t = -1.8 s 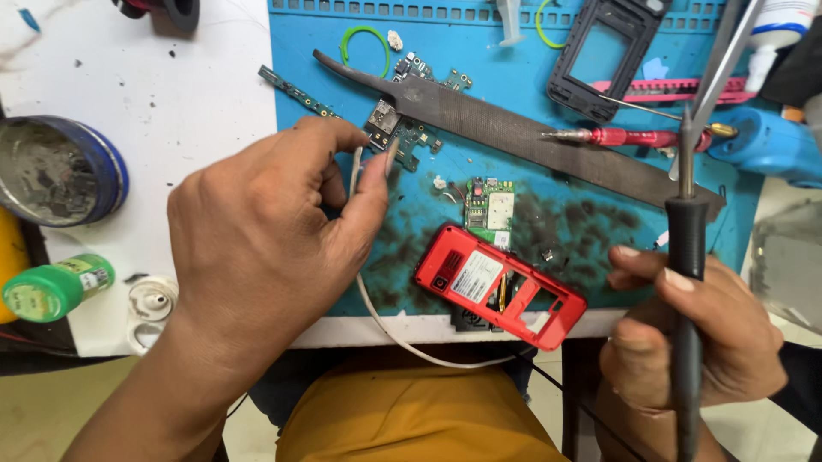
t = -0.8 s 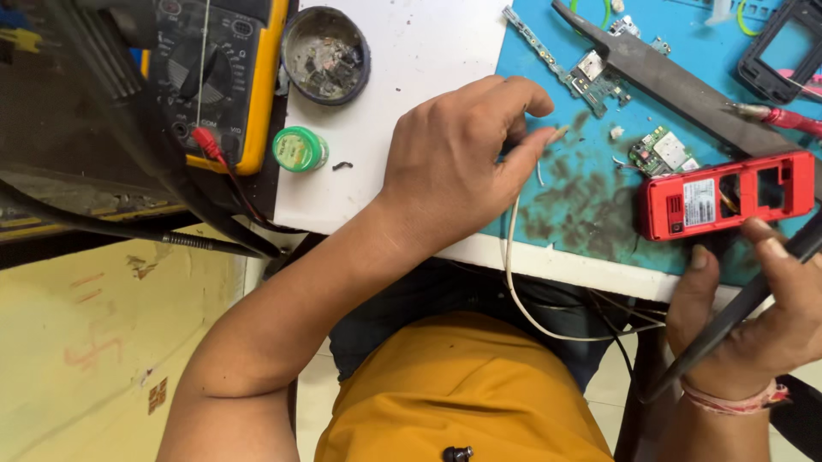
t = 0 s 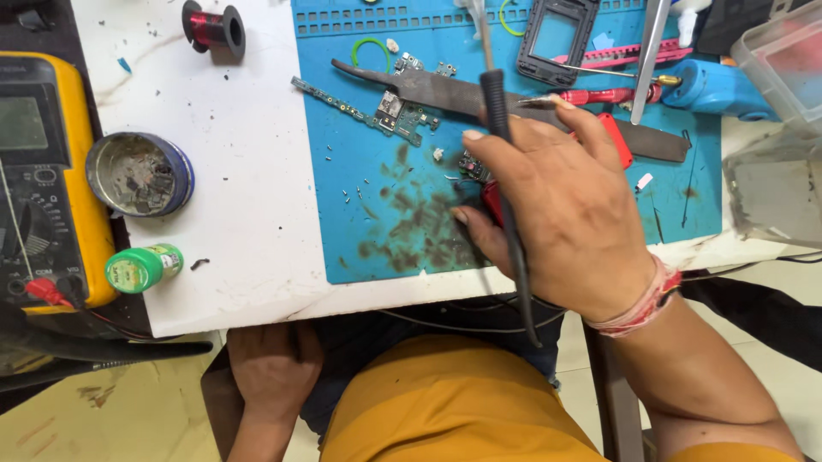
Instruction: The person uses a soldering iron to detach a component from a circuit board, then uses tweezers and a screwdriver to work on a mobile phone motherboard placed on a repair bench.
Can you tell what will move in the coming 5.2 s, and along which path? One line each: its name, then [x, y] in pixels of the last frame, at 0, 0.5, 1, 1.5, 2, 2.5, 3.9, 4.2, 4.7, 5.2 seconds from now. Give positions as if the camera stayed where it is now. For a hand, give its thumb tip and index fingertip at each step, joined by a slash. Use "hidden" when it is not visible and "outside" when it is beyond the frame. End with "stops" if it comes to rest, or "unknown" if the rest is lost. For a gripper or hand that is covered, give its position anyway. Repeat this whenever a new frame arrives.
black-handled soldering iron: [497, 115] [456, 156] [608, 196] [569, 233] [561, 265] [540, 270] [560, 323] [537, 298] [560, 348] [564, 346]
red phone housing: [565, 164] [569, 148] [548, 175] stops
small green phone motherboard: [477, 166] [472, 186] [469, 202] stops
white double-lens magnifier: hidden hidden hidden [393, 359] [446, 222] stops
left hand: [301, 317]/[288, 295] [309, 312]/[289, 289] [297, 323]/[284, 303] [393, 376]/[383, 314] [454, 233]/[435, 186] [451, 225]/[429, 191] stops
right hand: [466, 217]/[476, 136] [480, 219]/[447, 176] [602, 295]/[619, 210] [574, 271]/[602, 246] [603, 301]/[593, 266] [564, 276]/[577, 261] [601, 340]/[590, 347] [574, 307]/[568, 295] [599, 363]/[587, 362] [602, 364]/[592, 373]

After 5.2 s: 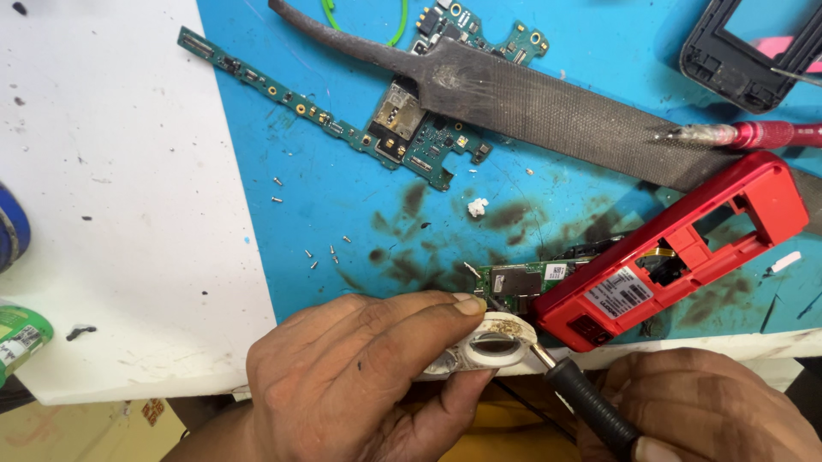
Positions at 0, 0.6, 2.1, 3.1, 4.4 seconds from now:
black-handled soldering iron: [583, 398] [576, 395] [575, 395] [567, 393] [568, 389]
right hand: [629, 452]/[607, 435] [623, 437]/[611, 405] [619, 445]/[607, 420] [610, 442]/[602, 411] [619, 433]/[616, 404]

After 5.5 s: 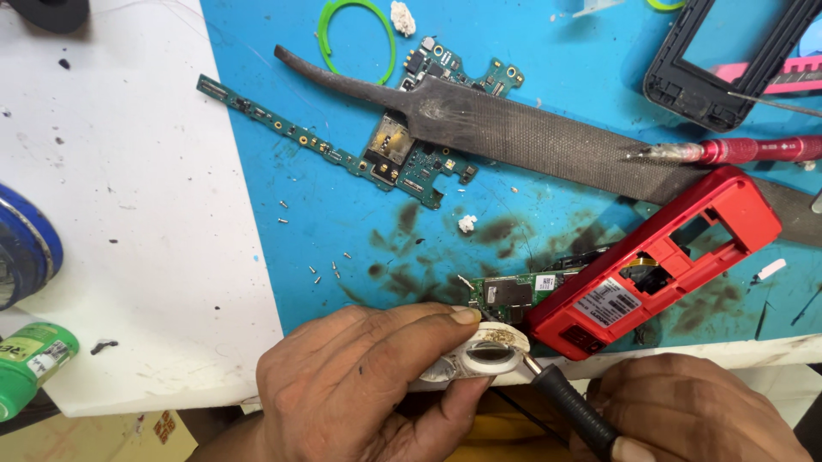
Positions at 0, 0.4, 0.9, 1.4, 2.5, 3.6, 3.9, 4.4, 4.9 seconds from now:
right hand: [613, 440]/[603, 414] [622, 444]/[621, 415] [610, 444]/[600, 417] [604, 450]/[593, 425] [612, 447]/[597, 421] [616, 449]/[602, 427] [618, 460]/[597, 437] [606, 454]/[599, 417] [608, 447]/[599, 420]

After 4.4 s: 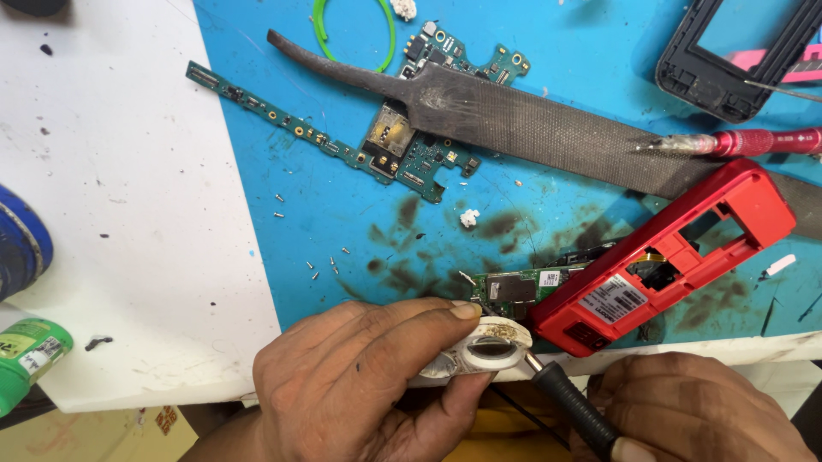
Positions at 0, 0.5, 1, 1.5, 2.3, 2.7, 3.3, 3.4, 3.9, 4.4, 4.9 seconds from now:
black-handled soldering iron: [568, 399] [568, 399] [570, 400] [568, 399] [571, 398] [573, 397] [574, 397] [573, 396] [586, 394] outside hidden
white double-lens magnifier: [474, 352] [474, 352] [475, 352] [475, 353] [476, 352] [476, 353] [475, 354] [475, 355] [475, 355] [416, 446] [269, 372]
left hand: [487, 352]/[456, 307] [486, 349]/[455, 304] [488, 350]/[459, 308] [489, 350]/[458, 306] [487, 352]/[461, 309] [488, 349]/[459, 308] [488, 349]/[459, 310] [486, 349]/[457, 310] [486, 355]/[463, 309] outside outside
right hand: [608, 446]/[601, 410] [610, 440]/[601, 413] [614, 437]/[618, 408] [610, 435]/[607, 405] [614, 446]/[599, 426] [615, 440]/[598, 423] [618, 447]/[598, 425] [618, 444]/[601, 414] [607, 444]/[596, 415] outside unknown

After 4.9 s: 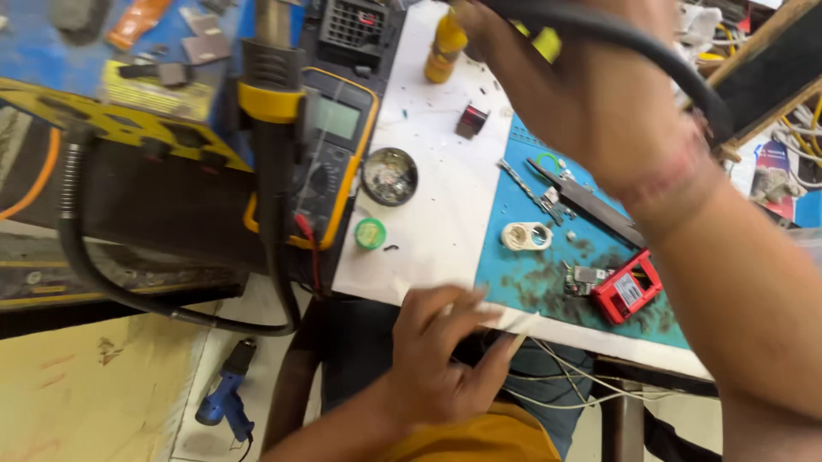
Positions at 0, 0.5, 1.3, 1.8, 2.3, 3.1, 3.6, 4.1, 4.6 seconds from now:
white and green flux syringe: [608, 117] [608, 117] [608, 117] [608, 117] [598, 101] [499, 270] [506, 279] [520, 281] [520, 282]
long metal tweezers: [722, 181] [722, 181] [722, 181] [722, 181] [722, 181] [744, 177] outside [749, 405] [621, 361]
left hand: [510, 336]/[495, 307] [476, 373]/[462, 374] [457, 352]/[451, 347] [469, 361]/[468, 351] [489, 337]/[489, 315] [539, 277]/[540, 255] [542, 287]/[542, 259] [545, 286]/[549, 261] [536, 287]/[543, 261]
right hand: [491, 35]/[503, 25] outside unknown

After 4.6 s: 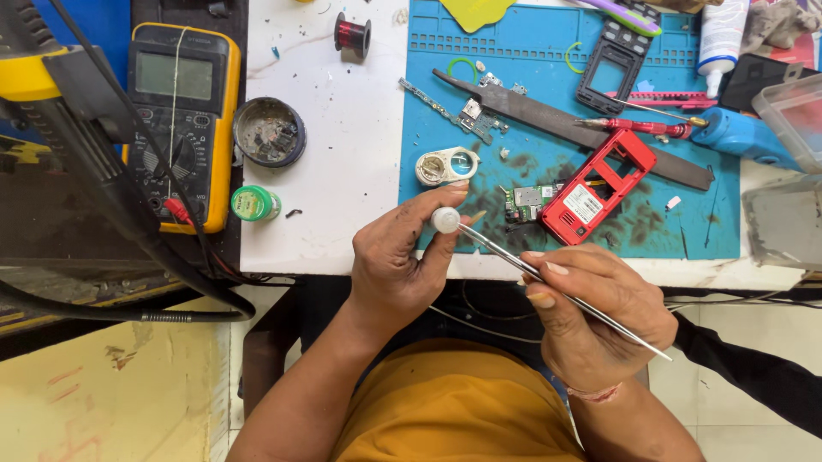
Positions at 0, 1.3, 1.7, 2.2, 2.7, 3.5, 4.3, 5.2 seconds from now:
white and green flux syringe: [446, 221] [383, 148] stops
long metal tweezers: [563, 291] [595, 264] [585, 264] [586, 269] [590, 88] [562, 45] [562, 45] [511, 144]
left hand: [459, 223]/[458, 190] [494, 220]/[490, 199] [513, 224]/[506, 207] [512, 225]/[504, 206] [515, 237]/[511, 214] [518, 245]/[510, 216] [516, 248]/[507, 220] [544, 62]/[526, 60]
right hand: [527, 288]/[551, 264] [561, 233]/[582, 228] [552, 234]/[567, 228] [554, 234]/[570, 230] [613, 120]/[644, 45] outside outside [745, 308]/[788, 299]

